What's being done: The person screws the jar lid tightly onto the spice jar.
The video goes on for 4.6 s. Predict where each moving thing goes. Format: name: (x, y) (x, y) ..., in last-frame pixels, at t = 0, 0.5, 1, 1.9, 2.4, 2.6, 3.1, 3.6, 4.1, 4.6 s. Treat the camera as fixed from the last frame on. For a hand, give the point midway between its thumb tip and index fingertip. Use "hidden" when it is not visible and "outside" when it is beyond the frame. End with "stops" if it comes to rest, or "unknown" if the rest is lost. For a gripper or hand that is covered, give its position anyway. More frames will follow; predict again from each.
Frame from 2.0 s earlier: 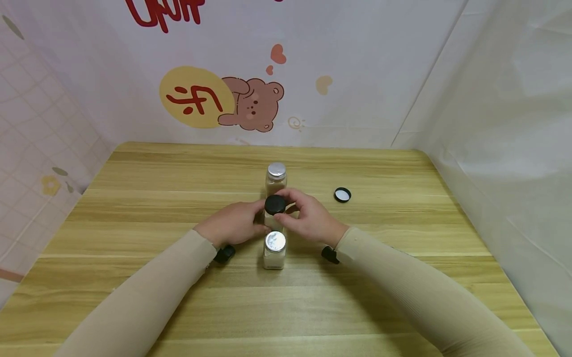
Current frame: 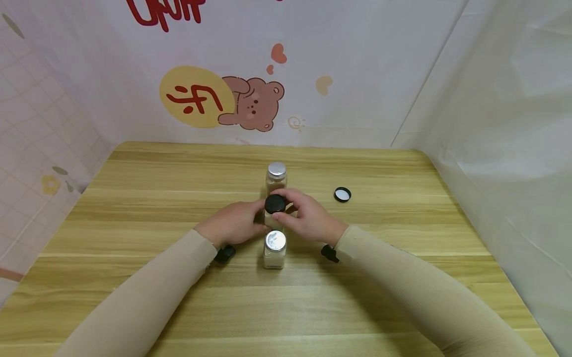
right hand: (271, 208) (272, 207) (271, 211) (270, 210) (270, 210) (270, 211) (270, 210) (271, 210) (275, 207) (306, 198)

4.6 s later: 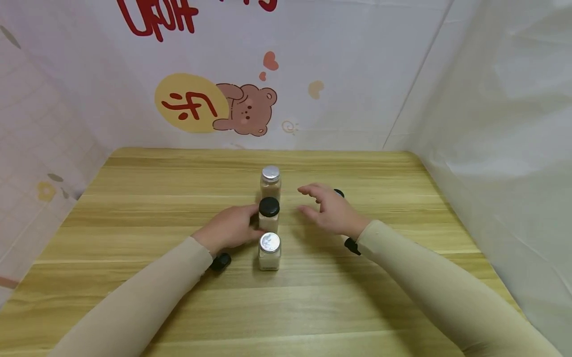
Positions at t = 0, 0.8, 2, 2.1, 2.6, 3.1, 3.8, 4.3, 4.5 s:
black jar lid: (340, 193) (336, 197) (336, 197) (336, 198) (335, 201) (324, 205) (304, 219) (294, 229) (292, 231)
left hand: (270, 223) (253, 240) (267, 260) stops
right hand: (299, 200) (332, 196) (337, 199) (337, 200) (337, 203) (325, 209) (307, 223) (296, 233) (294, 235)

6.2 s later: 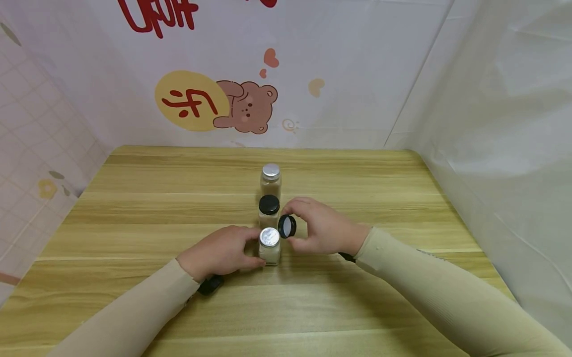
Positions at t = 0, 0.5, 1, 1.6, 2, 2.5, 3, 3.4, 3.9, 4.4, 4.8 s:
black jar lid: (287, 226) (284, 227) (279, 229) (277, 230) (274, 232) (272, 234) stops
right hand: (286, 231) (282, 232) (279, 233) (277, 235) (274, 237) (271, 240) (269, 240) stops

